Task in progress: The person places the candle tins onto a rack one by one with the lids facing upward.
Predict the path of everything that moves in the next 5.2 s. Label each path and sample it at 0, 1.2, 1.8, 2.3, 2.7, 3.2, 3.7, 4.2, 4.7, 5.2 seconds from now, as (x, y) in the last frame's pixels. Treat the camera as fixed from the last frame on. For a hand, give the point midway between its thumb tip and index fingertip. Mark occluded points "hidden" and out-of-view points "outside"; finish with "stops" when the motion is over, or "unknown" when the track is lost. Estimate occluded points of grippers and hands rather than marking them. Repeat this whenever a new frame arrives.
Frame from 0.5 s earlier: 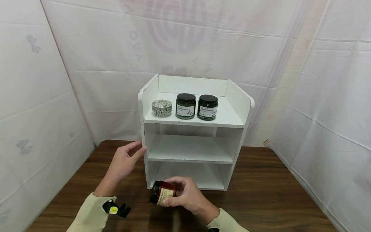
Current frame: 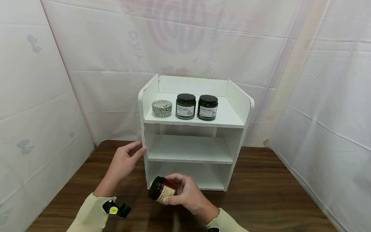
amber candle jar with black lid and tan label: (163, 191) (166, 186) (169, 184) (170, 184) (171, 183) (173, 183) (177, 180) (185, 171) (192, 163) (204, 149)
right hand: (157, 191) (160, 188) (162, 184) (163, 184) (165, 183) (167, 183) (171, 180) (178, 172) (186, 163) (198, 149)

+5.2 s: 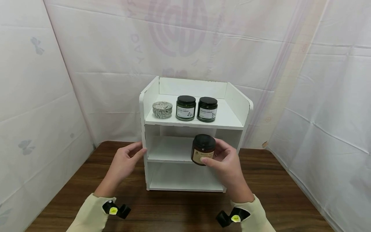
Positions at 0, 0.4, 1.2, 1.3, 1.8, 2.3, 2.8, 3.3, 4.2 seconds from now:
amber candle jar with black lid and tan label: (203, 150) (212, 139) (222, 122) (223, 121) (224, 117) (226, 115) (228, 114) stops
right hand: (198, 150) (208, 141) (218, 122) (219, 121) (220, 116) (221, 114) (226, 114) (225, 114) (225, 110)

